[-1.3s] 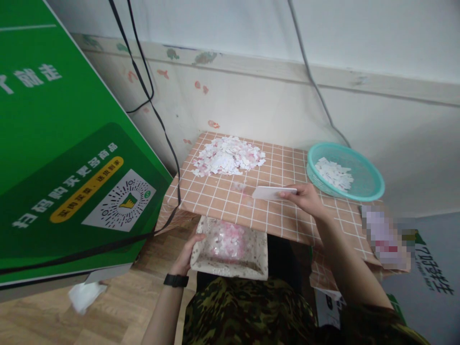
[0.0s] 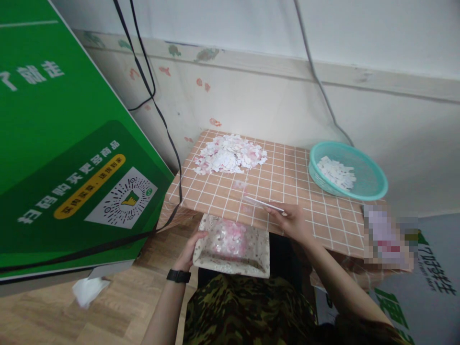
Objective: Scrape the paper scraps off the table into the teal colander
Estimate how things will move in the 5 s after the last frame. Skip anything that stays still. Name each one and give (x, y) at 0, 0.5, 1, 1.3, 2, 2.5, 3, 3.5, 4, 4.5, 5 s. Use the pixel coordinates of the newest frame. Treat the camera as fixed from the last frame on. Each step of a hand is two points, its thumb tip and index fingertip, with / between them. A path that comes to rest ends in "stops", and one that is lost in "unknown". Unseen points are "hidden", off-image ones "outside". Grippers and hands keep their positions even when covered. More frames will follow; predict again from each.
white plastic scraper card: (264, 205) (267, 191) (271, 181) (264, 176) (272, 186) (269, 188) (273, 187) (271, 196) (262, 190) (264, 189) (256, 190)
right hand: (270, 210)/(264, 207) (274, 198)/(271, 199) (277, 183)/(276, 184) (271, 178)/(270, 178) (280, 186)/(277, 186) (277, 190)/(275, 191) (280, 188)/(277, 187) (279, 200)/(276, 200) (269, 193)/(267, 192) (271, 192)/(269, 191) (263, 193)/(260, 192)

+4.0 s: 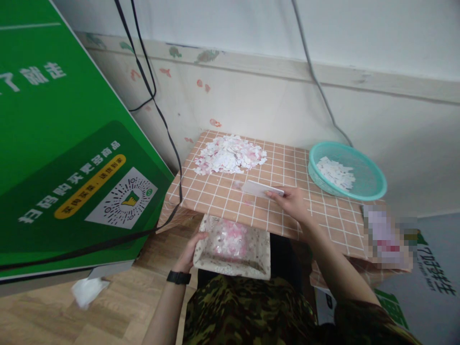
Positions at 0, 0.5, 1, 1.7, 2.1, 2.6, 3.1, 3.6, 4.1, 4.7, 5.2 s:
white plastic scraper card: (262, 190) (263, 190) (256, 190) (254, 202) (267, 179) (258, 190) (249, 209) (256, 180) (258, 186) (256, 185) (267, 186)
right hand: (269, 193)/(267, 192) (270, 192)/(268, 192) (263, 193)/(260, 192) (262, 205)/(261, 207) (274, 181)/(273, 185) (266, 189)/(266, 192) (258, 207)/(259, 211) (261, 177)/(261, 178) (262, 184)/(263, 187) (262, 184)/(262, 186) (274, 187)/(273, 187)

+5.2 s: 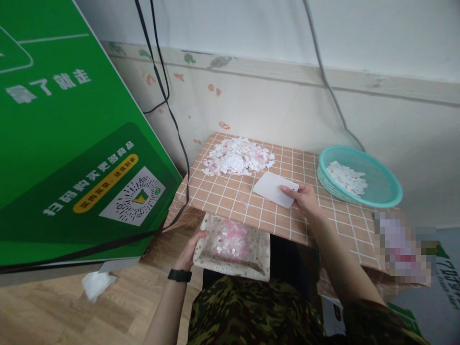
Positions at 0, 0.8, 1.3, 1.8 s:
white plastic scraper card: (275, 189) (254, 203) (265, 182) (238, 217)
right hand: (282, 190)/(281, 190) (261, 204)/(262, 208) (271, 181)/(270, 182) (245, 215)/(245, 218)

